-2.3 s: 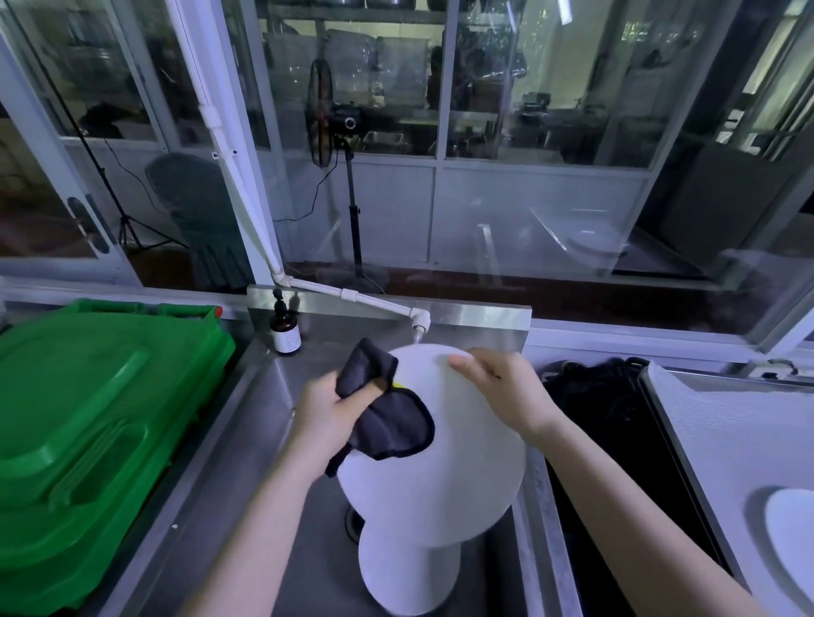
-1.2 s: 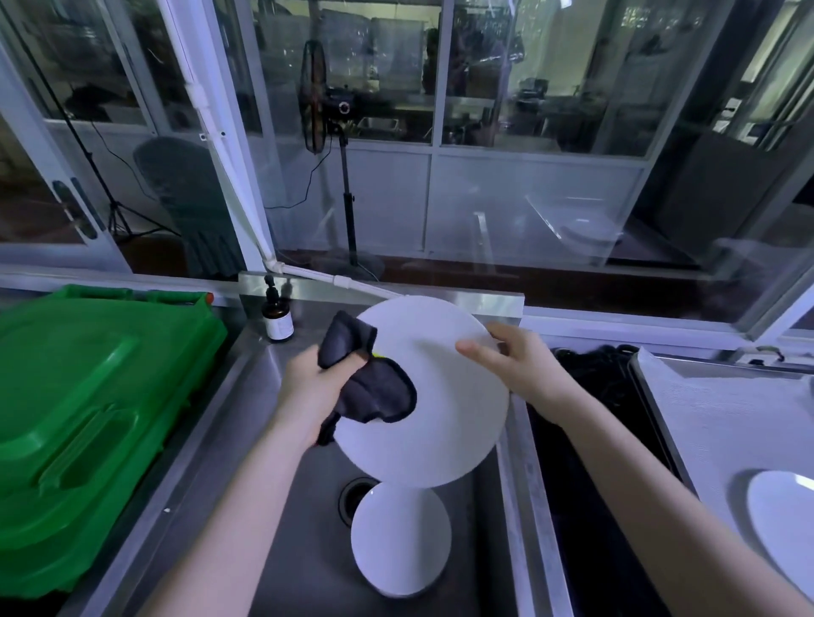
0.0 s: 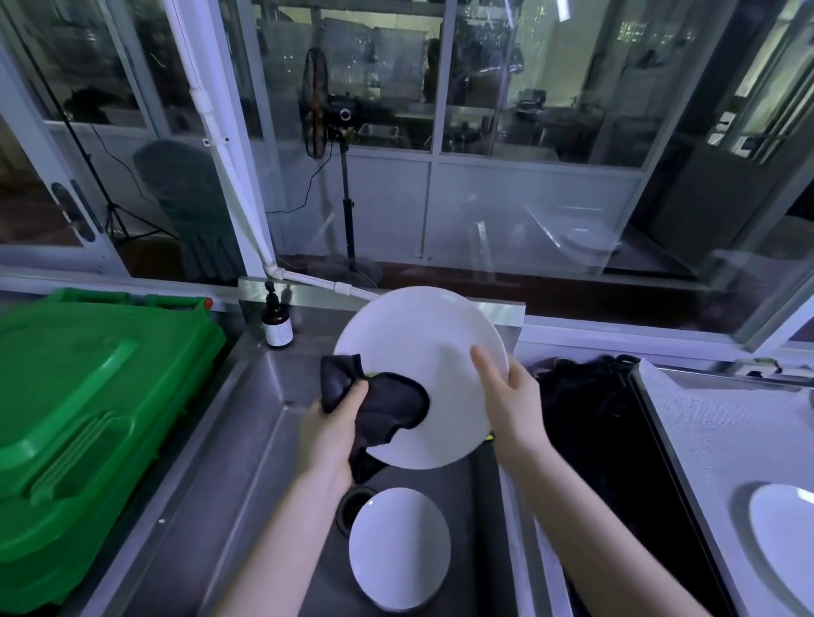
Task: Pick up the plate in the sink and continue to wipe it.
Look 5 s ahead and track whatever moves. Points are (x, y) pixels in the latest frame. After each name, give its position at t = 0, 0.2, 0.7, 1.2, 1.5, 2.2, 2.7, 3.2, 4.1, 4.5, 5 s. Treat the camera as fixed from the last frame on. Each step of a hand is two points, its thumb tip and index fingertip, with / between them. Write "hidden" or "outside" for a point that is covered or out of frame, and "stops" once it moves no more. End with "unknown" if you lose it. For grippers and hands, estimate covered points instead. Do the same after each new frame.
white round plate: (421, 378) (422, 401) (426, 446) (418, 431) (420, 459) (422, 447) (405, 401) (419, 406) (414, 382) (412, 402) (419, 395)
dark grey and yellow cloth: (375, 405) (367, 399) (379, 419) (366, 428) (375, 426) (376, 416) (360, 418) (367, 418) (345, 405) (337, 365) (382, 365)
left hand: (362, 379)/(359, 393) (367, 368)/(356, 377) (377, 387)/(367, 398) (362, 400)/(353, 408) (390, 395)/(373, 397) (388, 384)/(369, 389) (347, 395)/(343, 409) (364, 387)/(358, 399) (332, 360)/(338, 370) (383, 366)/(369, 333) (410, 375)/(395, 322)
right hand: (474, 345)/(468, 368) (458, 342)/(466, 349) (431, 364)/(453, 391) (447, 361)/(460, 364) (413, 379)/(452, 397) (419, 367)/(454, 387) (458, 354)/(459, 378) (450, 339)/(452, 364) (433, 427)/(405, 402) (411, 401)/(413, 418) (420, 391)/(423, 405)

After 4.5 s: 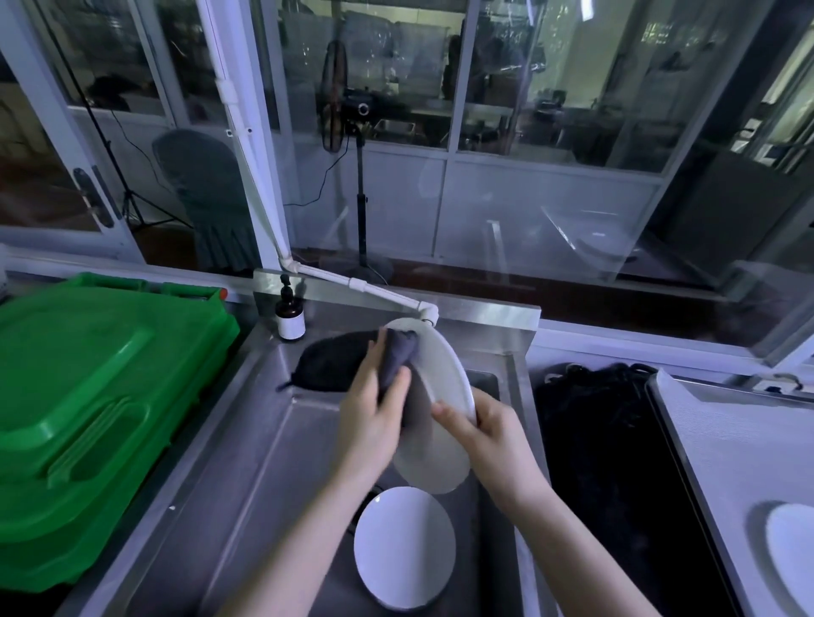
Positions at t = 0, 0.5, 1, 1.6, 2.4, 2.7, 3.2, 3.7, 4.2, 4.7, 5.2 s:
white round plate: (432, 405) (439, 398) (448, 397) (449, 357) (435, 355) (437, 353) (425, 364) (422, 377) (417, 392) (420, 402) (445, 386)
dark grey and yellow cloth: (356, 363) (402, 365) (382, 385) (373, 393) (380, 417) (382, 413) (371, 402) (373, 369) (376, 373) (390, 385) (377, 422)
left hand: (403, 366)/(389, 331) (431, 377)/(418, 322) (383, 383)/(375, 341) (384, 406)/(372, 359) (419, 402)/(408, 357) (447, 419)/(440, 367) (405, 380)/(387, 338) (388, 365)/(381, 322) (395, 366)/(394, 320) (418, 387)/(427, 341) (364, 391)/(363, 356)
right hand: (431, 403)/(432, 420) (441, 393)/(443, 408) (480, 393)/(463, 385) (490, 357)/(476, 349) (467, 353)/(454, 345) (472, 352)/(459, 342) (458, 362)/(444, 354) (451, 370)/(436, 362) (444, 380)/(429, 371) (446, 391)/(431, 384) (486, 383)/(468, 367)

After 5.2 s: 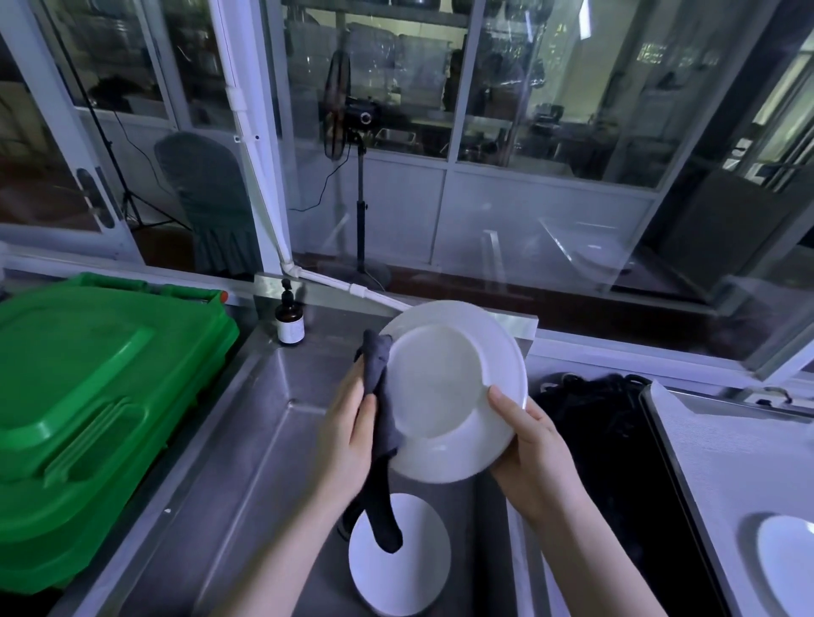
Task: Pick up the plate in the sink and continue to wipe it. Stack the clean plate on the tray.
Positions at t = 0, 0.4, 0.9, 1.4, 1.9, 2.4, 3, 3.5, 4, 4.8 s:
white round plate: (448, 392) (430, 398) (442, 396) (432, 397) (457, 407) (613, 465) outside outside (805, 608) (796, 581)
dark grey and yellow cloth: (379, 426) (382, 402) (356, 429) (319, 468) (363, 480) (522, 507) (763, 598) (751, 613) outside (669, 545)
left hand: (367, 395)/(366, 361) (432, 391)/(437, 351) (330, 368)/(334, 375) (358, 364)/(368, 390) (390, 405)/(388, 410) (563, 439)/(579, 440) (783, 547)/(811, 553) (768, 559)/(789, 570) (770, 566)/(771, 555) (653, 474)/(659, 474)
right hand: (488, 389)/(470, 374) (467, 390)/(442, 382) (476, 400)/(459, 393) (450, 440)/(410, 411) (546, 449)/(549, 399) (719, 509)/(714, 484) outside outside outside (701, 556)/(685, 508)

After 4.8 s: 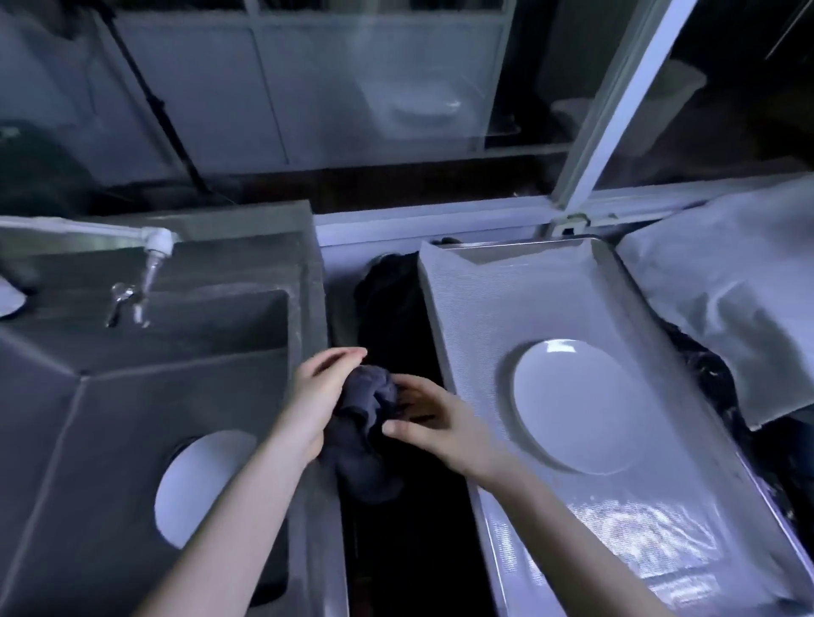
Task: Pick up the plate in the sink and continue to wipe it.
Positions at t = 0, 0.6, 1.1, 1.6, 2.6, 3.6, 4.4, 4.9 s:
dark grey and yellow cloth: (364, 427) (68, 480) (140, 515) (149, 518) (39, 494) outside outside outside
white round plate: (210, 487) (210, 487) (210, 487) (218, 488) (150, 435) (31, 398) outside outside
left hand: (361, 356)/(367, 354) (74, 449)/(88, 443) (152, 491)/(128, 491) (158, 496)/(138, 494) (35, 482)/(32, 481) outside/(15, 379) outside outside
right hand: (383, 432)/(384, 383) (90, 464)/(78, 452) (240, 473)/(258, 458) (249, 478)/(264, 463) (191, 433)/(191, 430) (87, 402)/(69, 387) (13, 381)/(8, 362) (26, 376)/(5, 357)

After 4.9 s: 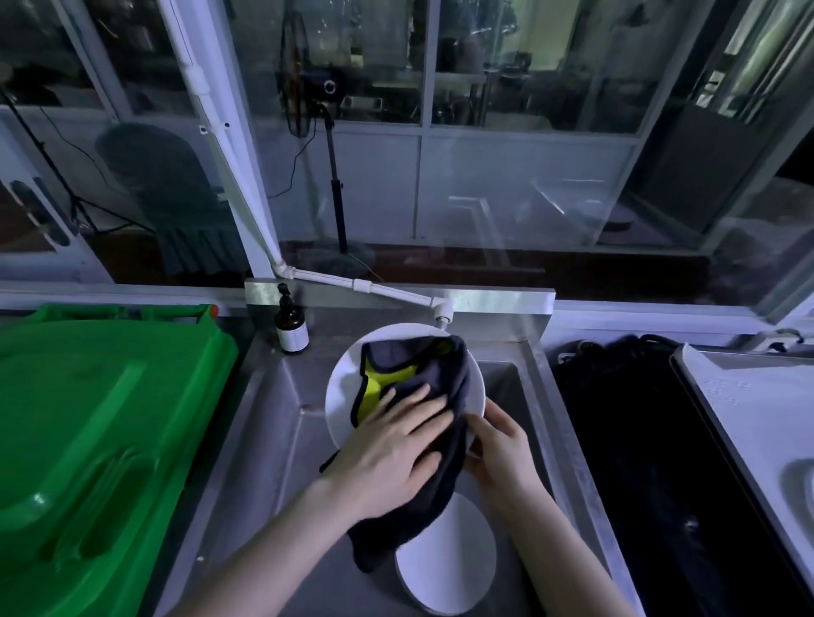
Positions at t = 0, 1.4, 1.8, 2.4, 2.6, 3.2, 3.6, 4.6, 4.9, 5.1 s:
dark grey and yellow cloth: (407, 426) (412, 405) (414, 419) (413, 425) (397, 402) (391, 404) (399, 429) (365, 444) (399, 456) (386, 446)
white round plate: (404, 396) (415, 383) (431, 373) (438, 375) (402, 387) (410, 391) (443, 405) (445, 439) (435, 385) (433, 389)
left hand: (435, 449)/(450, 409) (438, 383)/(440, 338) (438, 415)/(428, 356) (430, 412)/(438, 369) (447, 393)/(457, 346) (447, 397)/(448, 343) (392, 349)/(374, 357) (425, 375)/(394, 373) (367, 372)/(373, 384) (364, 361)/(367, 376)
right hand: (458, 420)/(447, 402) (468, 410)/(455, 400) (477, 394)/(465, 373) (483, 395)/(472, 374) (461, 418)/(444, 401) (464, 416)/(448, 397) (491, 370)/(476, 371) (449, 365)/(441, 358) (501, 347)/(493, 358) (486, 364)/(491, 365)

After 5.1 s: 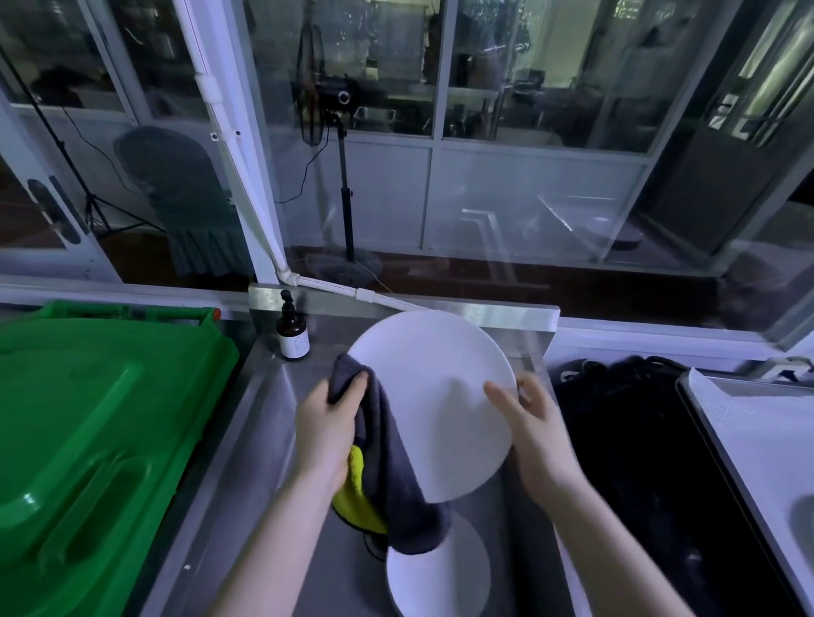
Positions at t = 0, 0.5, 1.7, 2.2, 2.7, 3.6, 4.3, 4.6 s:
dark grey and yellow cloth: (379, 462) (383, 466) (370, 476) (352, 485) (383, 449) (354, 473) (347, 479) (395, 469)
white round plate: (430, 406) (454, 420) (457, 441) (449, 461) (431, 396) (452, 452) (455, 473) (442, 404)
left hand: (361, 374)/(363, 389) (386, 380)/(383, 395) (406, 377)/(393, 392) (407, 395)/(384, 403) (363, 365)/(364, 382) (412, 389)/(403, 387) (427, 399)/(394, 406) (369, 382)/(372, 411)
right hand: (484, 383)/(489, 384) (504, 350)/(526, 393) (470, 353)/(501, 386) (443, 372)/(488, 396) (488, 359)/(493, 354) (451, 376)/(484, 406) (445, 389)/(492, 411) (510, 363)/(506, 410)

